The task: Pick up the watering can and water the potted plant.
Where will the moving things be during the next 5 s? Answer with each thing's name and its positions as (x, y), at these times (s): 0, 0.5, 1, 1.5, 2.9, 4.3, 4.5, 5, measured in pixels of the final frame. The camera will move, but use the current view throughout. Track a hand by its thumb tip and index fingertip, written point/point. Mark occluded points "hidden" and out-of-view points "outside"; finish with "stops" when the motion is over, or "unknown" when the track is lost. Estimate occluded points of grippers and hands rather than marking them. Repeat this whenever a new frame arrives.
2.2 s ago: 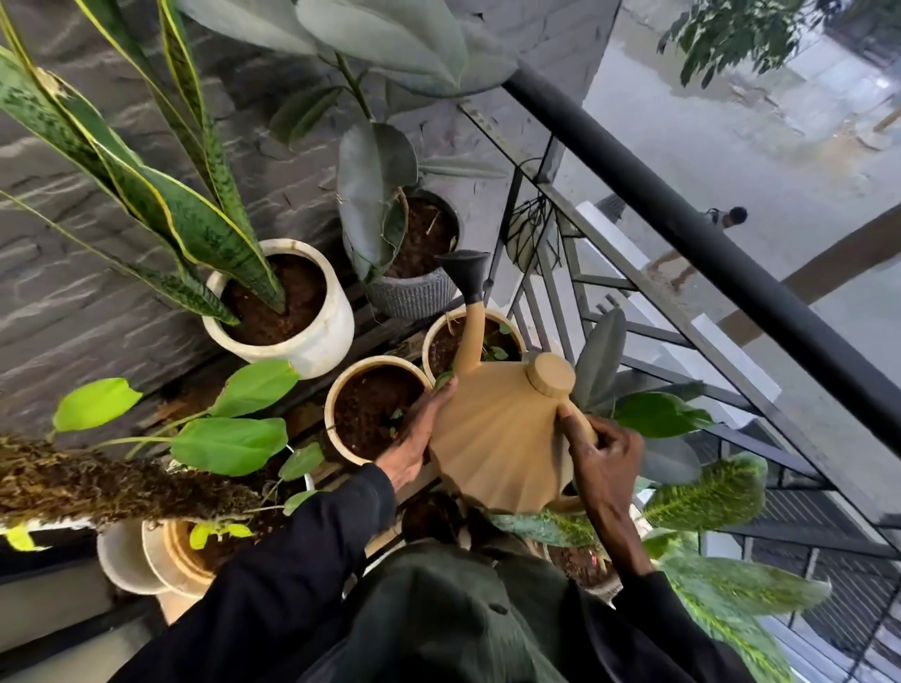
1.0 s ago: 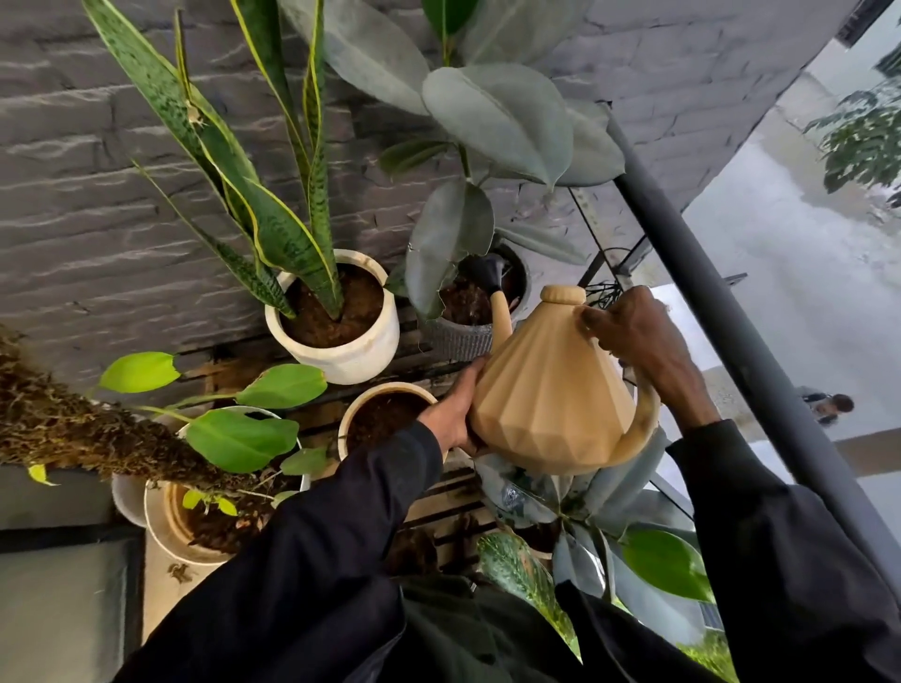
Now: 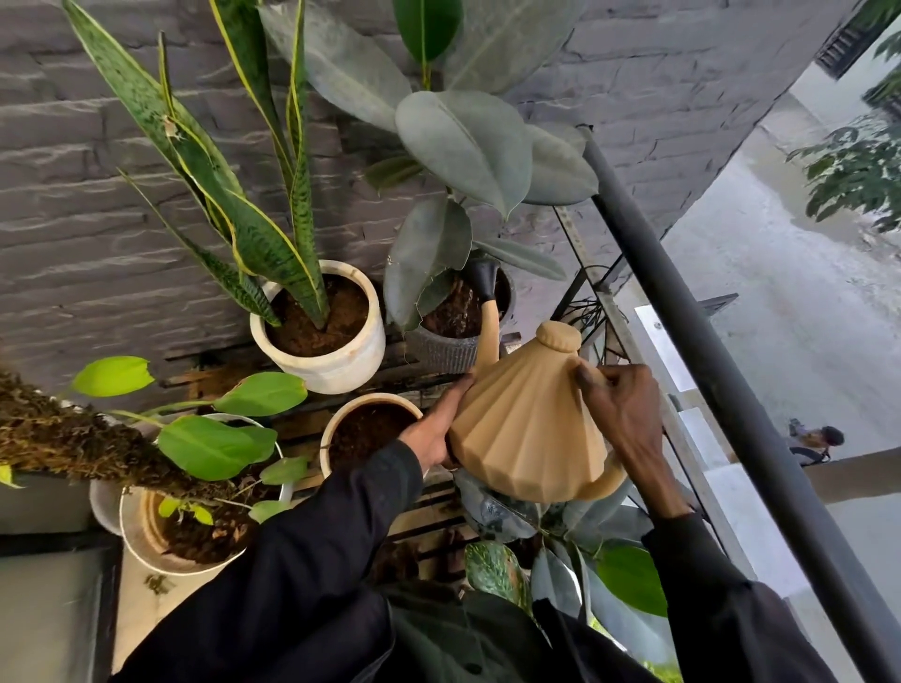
tan watering can with black nozzle: (529, 420) (524, 421) (523, 419) (481, 439) (406, 395) (386, 426) (385, 429) (410, 481)
left hand: (478, 369)/(490, 399) (479, 370)/(485, 391) (475, 373)/(482, 388) (426, 398)/(430, 406) (340, 388)/(369, 419) (326, 396)/(348, 405) (326, 399)/(348, 407) (350, 456)/(368, 462)
right hand: (573, 363)/(592, 410) (577, 382)/(583, 420) (579, 387)/(588, 426) (523, 399)/(544, 436) (398, 311)/(411, 321) (413, 378)/(447, 401) (414, 381)/(449, 407) (436, 428)/(454, 455)

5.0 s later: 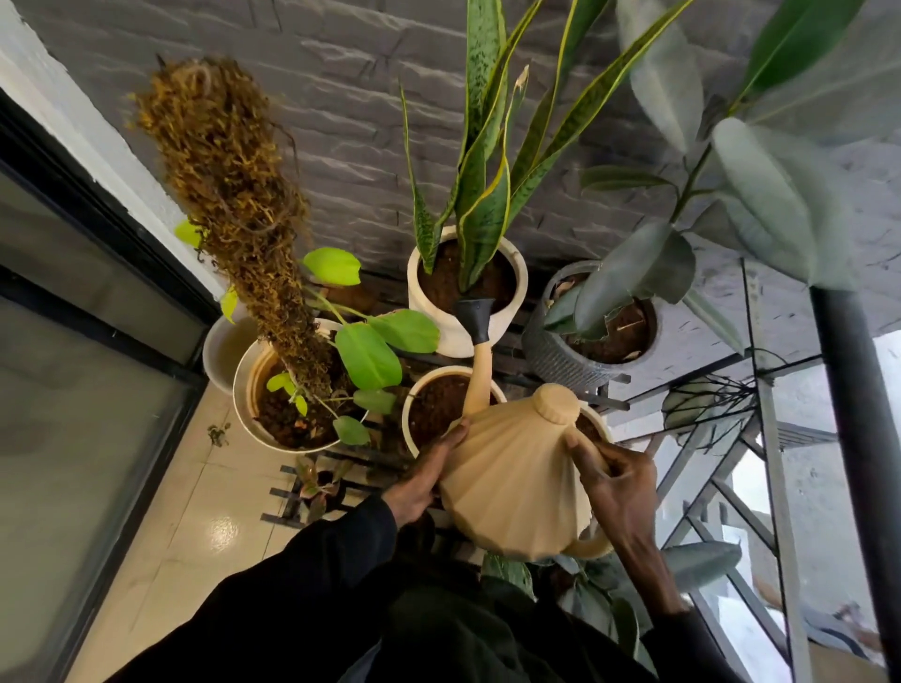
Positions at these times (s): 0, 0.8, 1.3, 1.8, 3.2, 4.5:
tan watering can with black nozzle: (517, 472) (519, 534) (505, 545) (495, 552) (456, 615) outside
left hand: (470, 422)/(470, 433) (462, 489)/(459, 510) (451, 495)/(450, 515) (444, 501)/(442, 517) (423, 545)/(427, 545) outside
right hand: (570, 438)/(576, 471) (553, 470)/(564, 500) (542, 484)/(556, 513) (533, 498)/(546, 534) (519, 639)/(512, 639) outside

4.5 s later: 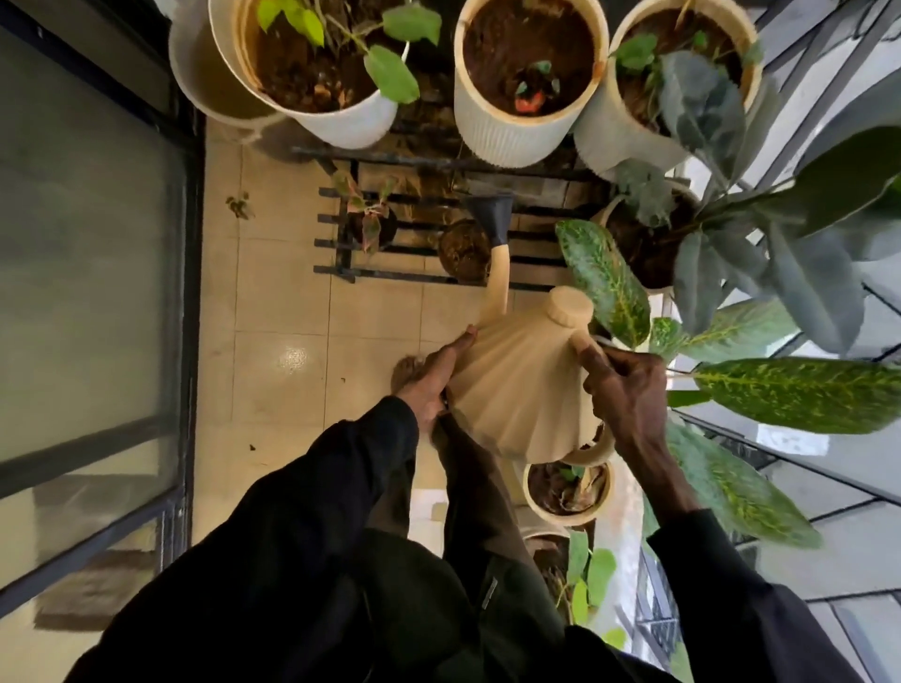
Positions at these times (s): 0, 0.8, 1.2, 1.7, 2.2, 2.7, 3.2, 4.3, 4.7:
tan watering can with black nozzle: (525, 382) (505, 383) (504, 385) (513, 390) (523, 376) (423, 290) (320, 182) (299, 154) (297, 159)
left hand: (480, 324)/(469, 352) (458, 332)/(449, 354) (460, 323)/(452, 346) (464, 327)/(458, 335) (452, 315)/(449, 313) (349, 232)/(370, 257) (244, 133)/(295, 194) (228, 124)/(275, 187) (232, 131)/(263, 175)
right hand: (580, 338)/(583, 382) (560, 344)/(558, 379) (565, 359)/(564, 399) (591, 382)/(588, 416) (627, 364)/(614, 410) (486, 222)/(496, 279) (315, 49)/(369, 128) (288, 9)/(324, 68) (294, 31)/(337, 100)

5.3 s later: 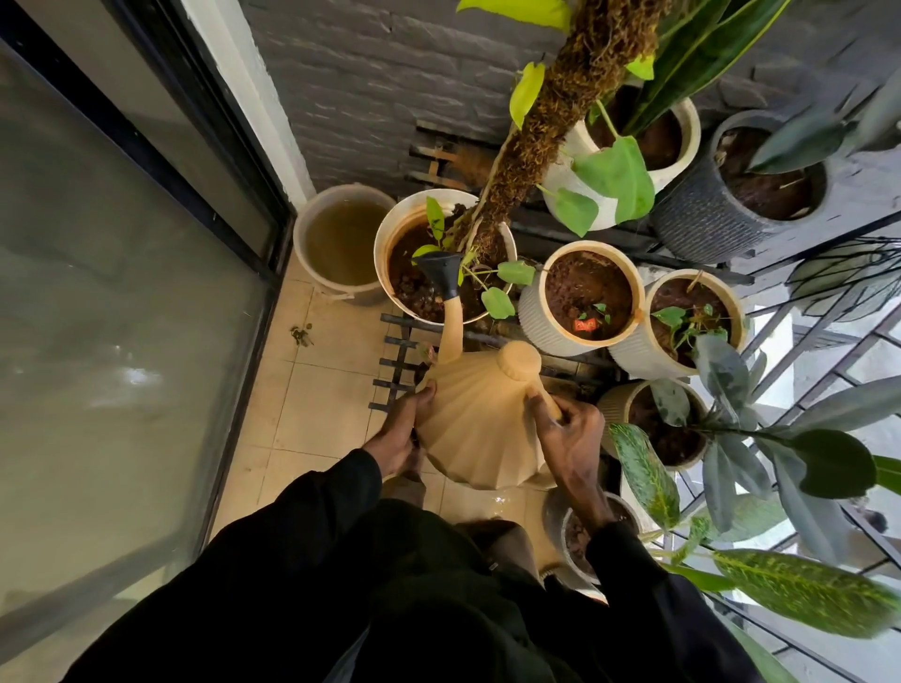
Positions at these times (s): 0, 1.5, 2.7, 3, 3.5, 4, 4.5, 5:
tan watering can with black nozzle: (481, 414) (514, 483) (500, 465) (501, 464) (500, 464) (491, 476) (476, 557) outside
left hand: (436, 385)/(434, 394) (474, 466)/(461, 482) (458, 452)/(454, 467) (462, 450)/(453, 461) (457, 437)/(456, 451) (459, 434)/(454, 443) (463, 494)/(463, 501) outside
right hand: (535, 391)/(533, 421) (532, 449)/(539, 463) (511, 431)/(522, 450) (523, 441)/(528, 456) (526, 453)/(529, 463) (517, 485)/(514, 508) (489, 596)/(466, 616) outside

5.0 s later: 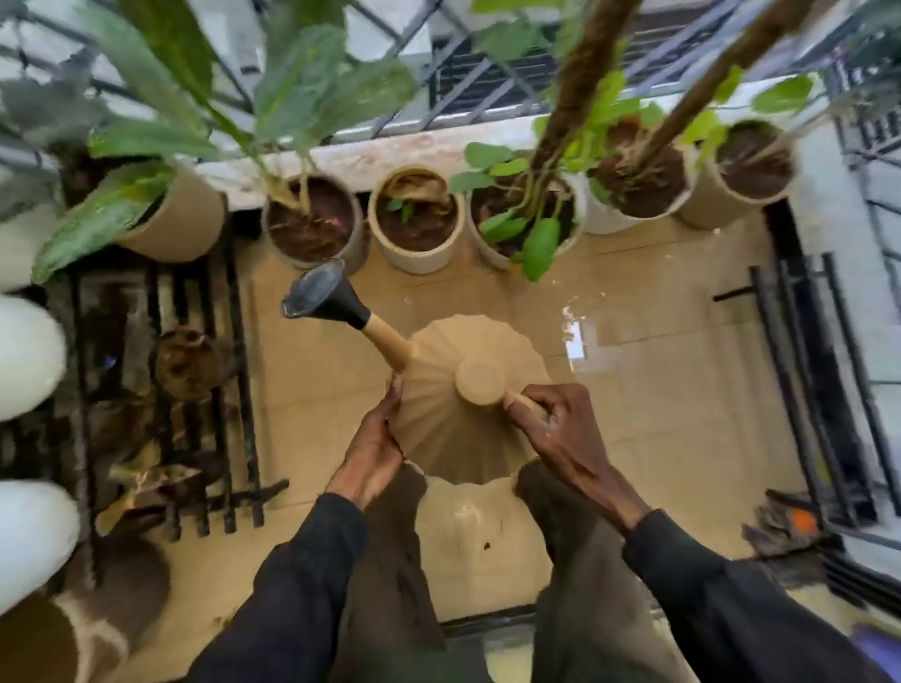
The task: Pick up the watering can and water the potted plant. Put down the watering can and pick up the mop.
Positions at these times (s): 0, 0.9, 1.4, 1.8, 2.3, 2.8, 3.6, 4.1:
tan watering can with black nozzle: (469, 399) outside outside (890, 407) (860, 392) stops
left hand: (402, 380)/(417, 383) outside/(854, 366) (888, 350)/(842, 362) (864, 360)/(840, 366) (840, 354)/(828, 360) (849, 358)/(847, 361) outside outside
right hand: (502, 394)/(509, 421) outside outside outside outside outside outside outside

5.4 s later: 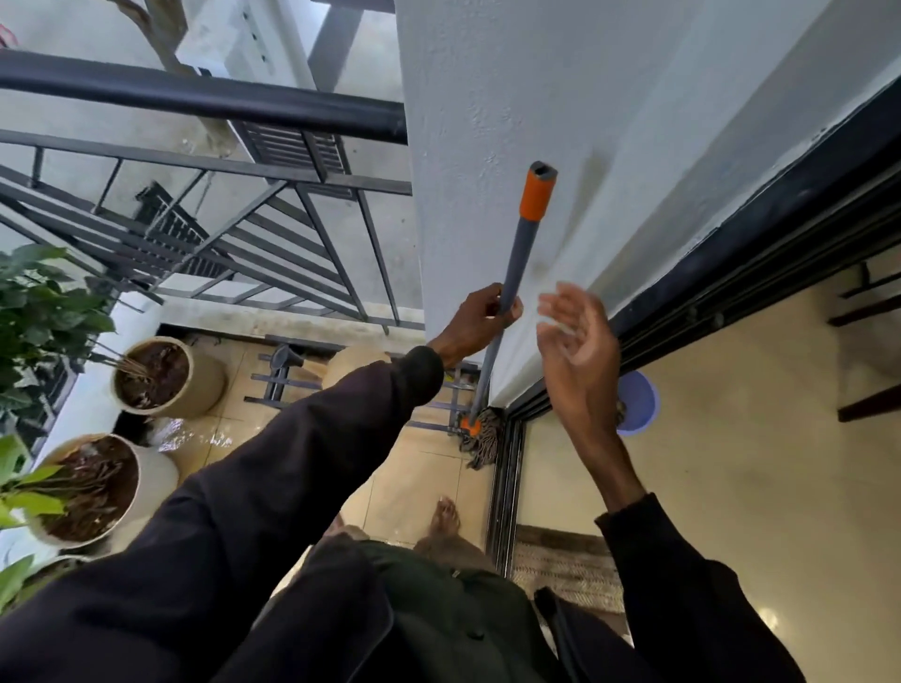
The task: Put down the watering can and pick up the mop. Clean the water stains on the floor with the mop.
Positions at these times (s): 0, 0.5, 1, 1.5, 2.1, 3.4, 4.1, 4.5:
grey and orange mop: (507, 303) (508, 363) (474, 385) (369, 430) (285, 414) (260, 404) (251, 440) (252, 395)
left hand: (518, 314)/(511, 314) (523, 383)/(517, 383) (457, 417)/(458, 400) (350, 448)/(349, 439) (231, 444)/(242, 423) (210, 427)/(205, 418) (197, 477)/(198, 461) (199, 417)/(198, 406)
right hand: (542, 324)/(557, 288) (514, 246)/(508, 315) (468, 323)/(471, 373) (365, 404)/(362, 445) (125, 402)/(120, 448) (7, 398)/outside (27, 413)/(10, 441) outside

